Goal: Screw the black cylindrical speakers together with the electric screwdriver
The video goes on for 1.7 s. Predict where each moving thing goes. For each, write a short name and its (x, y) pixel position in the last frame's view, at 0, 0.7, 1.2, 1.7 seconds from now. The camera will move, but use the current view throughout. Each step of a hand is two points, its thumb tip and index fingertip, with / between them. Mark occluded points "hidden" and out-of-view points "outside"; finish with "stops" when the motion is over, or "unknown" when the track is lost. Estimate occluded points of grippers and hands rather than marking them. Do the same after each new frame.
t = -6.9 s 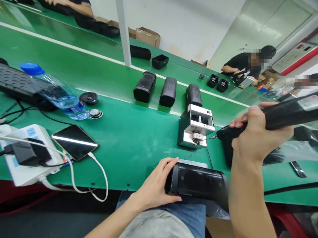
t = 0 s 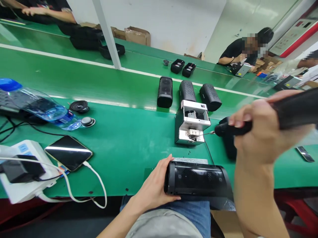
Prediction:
black electric screwdriver: (271, 117) (253, 109) (245, 127) (235, 151)
right hand: (263, 106)/(280, 102) (231, 102)/(242, 99) unknown

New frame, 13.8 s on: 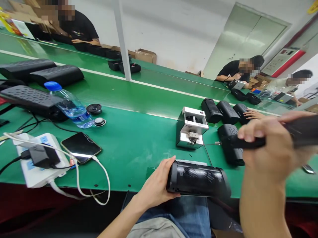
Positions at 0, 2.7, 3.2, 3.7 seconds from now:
black electric screwdriver: (279, 136) (296, 208) (304, 175) (313, 138)
right hand: (257, 116)/(275, 117) (269, 199)/(275, 201) unknown

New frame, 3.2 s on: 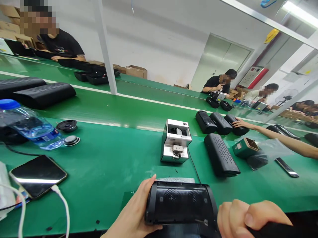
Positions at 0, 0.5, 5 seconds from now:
black cylindrical Merkury speaker: (181, 204) (183, 201) (125, 184)
black electric screwdriver: (269, 190) (268, 150) hidden
left hand: (155, 222)/(156, 176) (156, 224)/(157, 174) (92, 220)/(78, 173)

